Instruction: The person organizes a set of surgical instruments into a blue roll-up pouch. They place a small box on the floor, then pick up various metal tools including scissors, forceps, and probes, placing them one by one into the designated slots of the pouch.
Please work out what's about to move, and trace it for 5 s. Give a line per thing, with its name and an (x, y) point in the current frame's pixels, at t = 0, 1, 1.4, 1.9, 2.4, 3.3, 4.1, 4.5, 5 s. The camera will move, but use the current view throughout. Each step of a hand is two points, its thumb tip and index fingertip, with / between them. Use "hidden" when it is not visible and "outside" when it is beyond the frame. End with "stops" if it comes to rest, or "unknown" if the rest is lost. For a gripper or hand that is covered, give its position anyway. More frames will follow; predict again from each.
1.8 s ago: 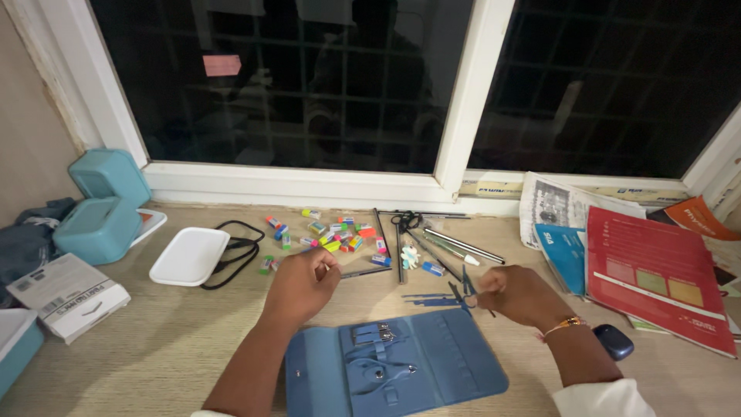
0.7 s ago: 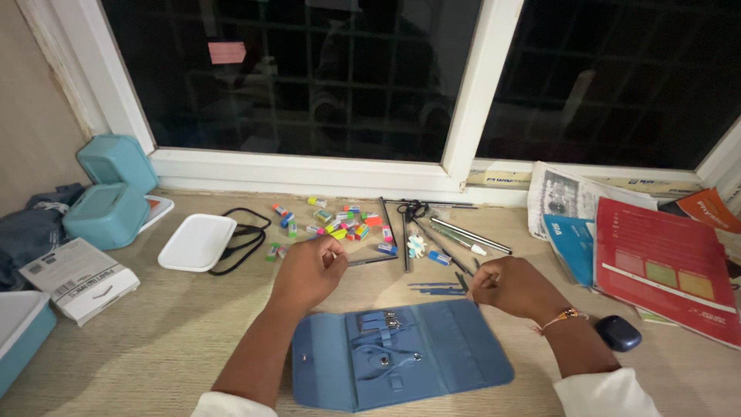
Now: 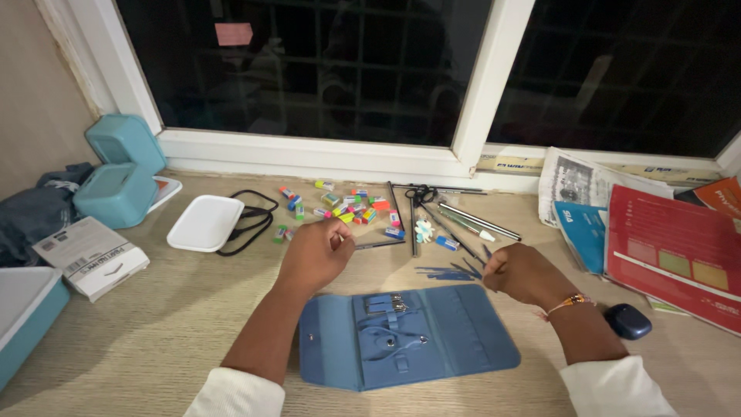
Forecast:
small blue scissors: (491, 266) (491, 266) (491, 266) (492, 268) (497, 264) (436, 328) (444, 364) stops
right hand: (486, 282)/(489, 281) (523, 247)/(521, 243) (519, 256)/(520, 257) (492, 271)/(501, 269) (493, 278)/(508, 279) (453, 328)/(452, 328) (451, 354)/(456, 351) (448, 349)/(450, 349) (449, 344)/(448, 347)

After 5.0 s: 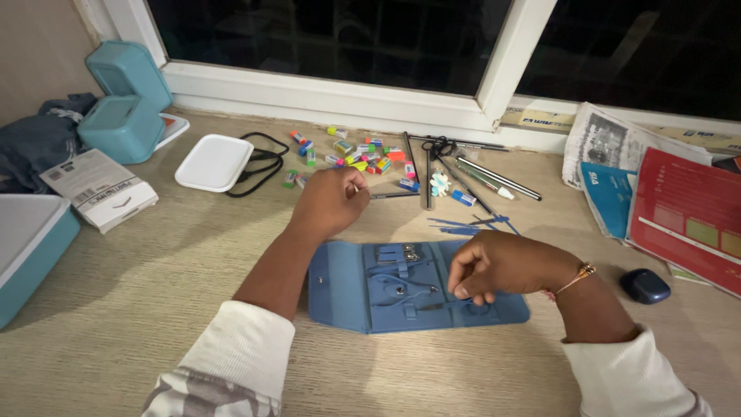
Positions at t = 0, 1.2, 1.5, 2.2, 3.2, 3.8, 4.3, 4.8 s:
blue roll-up pouch: (415, 286) (402, 284) (402, 285) (401, 285) (401, 287) (401, 286) (399, 290) (405, 288)
small blue scissors: (459, 307) (431, 306) (430, 308) (420, 308) (411, 312) stops
left hand: (365, 194)/(363, 192) (366, 197)/(364, 195) (362, 250)/(354, 230) (360, 257)/(349, 249) (359, 259)/(350, 251) (358, 259)/(352, 252) (360, 261)/(353, 252) (360, 256)/(349, 247)
right hand: (460, 294)/(458, 297) (445, 311)/(447, 296) (456, 325)/(450, 295) (443, 326)/(446, 303) (436, 334)/(434, 302) (431, 333)/(431, 304) (432, 337)/(441, 305) (511, 213)/(510, 199)

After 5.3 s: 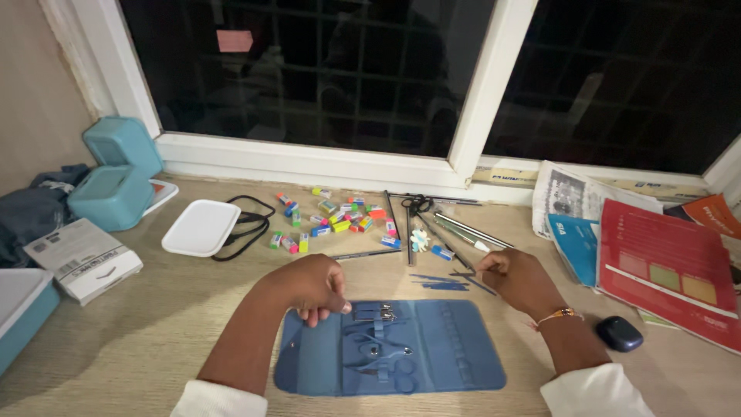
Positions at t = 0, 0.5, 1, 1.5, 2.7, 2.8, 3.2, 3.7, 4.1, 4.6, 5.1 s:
flat blue nail file: (465, 273) (467, 272) (466, 265) (469, 307) (461, 305) (461, 305) (462, 303) (453, 304) (452, 305) (445, 306) (441, 305)
right hand: (484, 277)/(480, 272) (486, 278)/(486, 274) (490, 273)/(485, 273) (490, 306)/(492, 293) (468, 304)/(474, 299) (470, 305)/(473, 299) (483, 300)/(471, 292) (482, 295)/(475, 289) (479, 301)/(473, 295) (468, 304)/(466, 298) (475, 276)/(470, 271)

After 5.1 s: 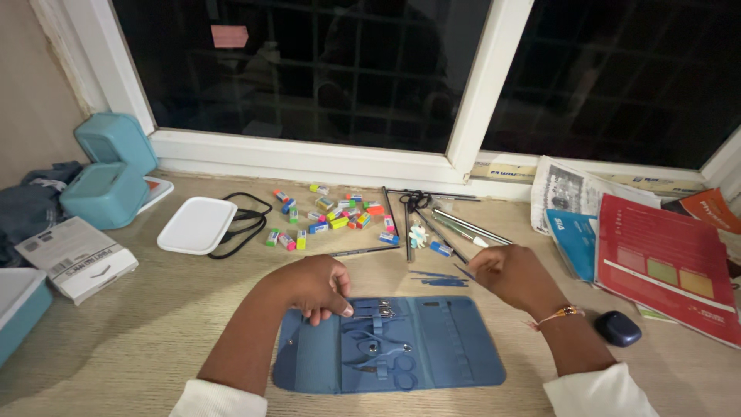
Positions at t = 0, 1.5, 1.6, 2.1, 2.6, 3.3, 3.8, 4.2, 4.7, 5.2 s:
slim blue manicure tool: (465, 273) (465, 277) (464, 276) (461, 278) (461, 280) (459, 280) (474, 278) (478, 303) (469, 310) (458, 312)
right hand: (477, 274)/(471, 269) (483, 282)/(484, 278) (483, 283)/(482, 279) (474, 291)/(482, 289) (482, 288)/(484, 286) (471, 295)/(482, 293) (480, 279)/(486, 284) (493, 298)/(492, 302) (485, 310)/(482, 312) (473, 315)/(477, 314)

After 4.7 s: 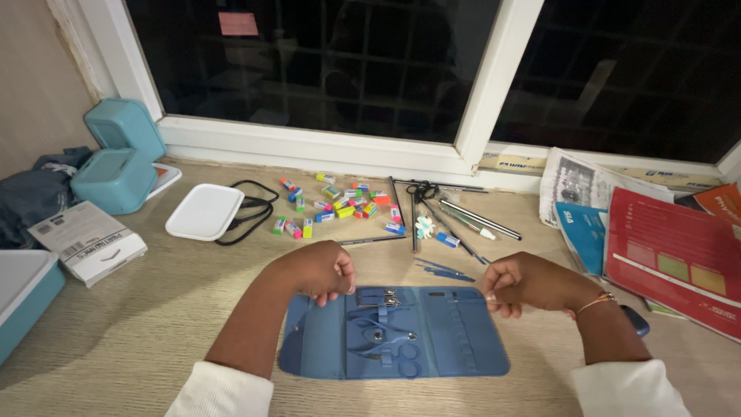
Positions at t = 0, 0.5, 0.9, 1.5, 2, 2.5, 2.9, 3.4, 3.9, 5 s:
slim blue manicure tool: (474, 299) (462, 301) (454, 300) stops
right hand: (489, 299)/(486, 302) (477, 304)/(481, 304) (467, 304)/(475, 300) (488, 306)/(492, 307) (486, 304)/(493, 305) (478, 305)/(486, 305) (486, 303)/(489, 306) (482, 306)/(489, 304) (480, 296)/(486, 300) (511, 264)/(510, 264)

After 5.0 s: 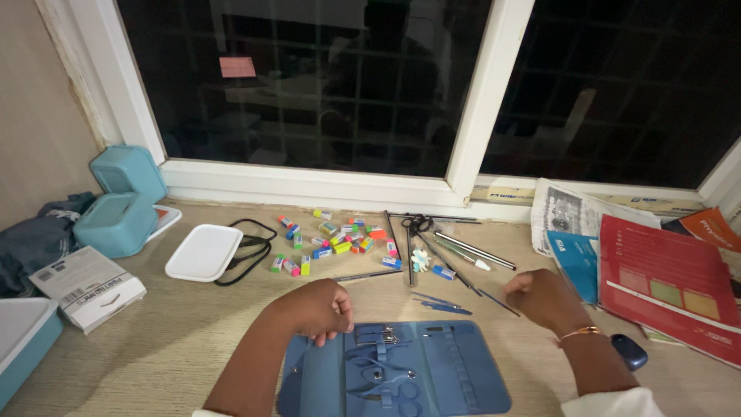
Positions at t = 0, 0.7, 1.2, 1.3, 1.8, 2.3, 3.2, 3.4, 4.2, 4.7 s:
thin dark blue probe: (499, 302) (484, 300) (447, 303) (438, 301) (437, 299) (436, 294) (421, 294) stops
blue tweezers: (446, 307) (446, 307) (446, 307) (446, 307) (446, 307) (446, 307) (444, 302) (445, 302) (460, 301) (478, 296)
right hand: (508, 295)/(507, 294) (493, 307)/(507, 310) (466, 303)/(467, 301) (458, 315)/(457, 308) (456, 308)/(455, 305) (464, 308)/(463, 303) (467, 308)/(470, 308) (465, 310)/(472, 310) (482, 295)/(474, 291) (482, 283)/(479, 263)

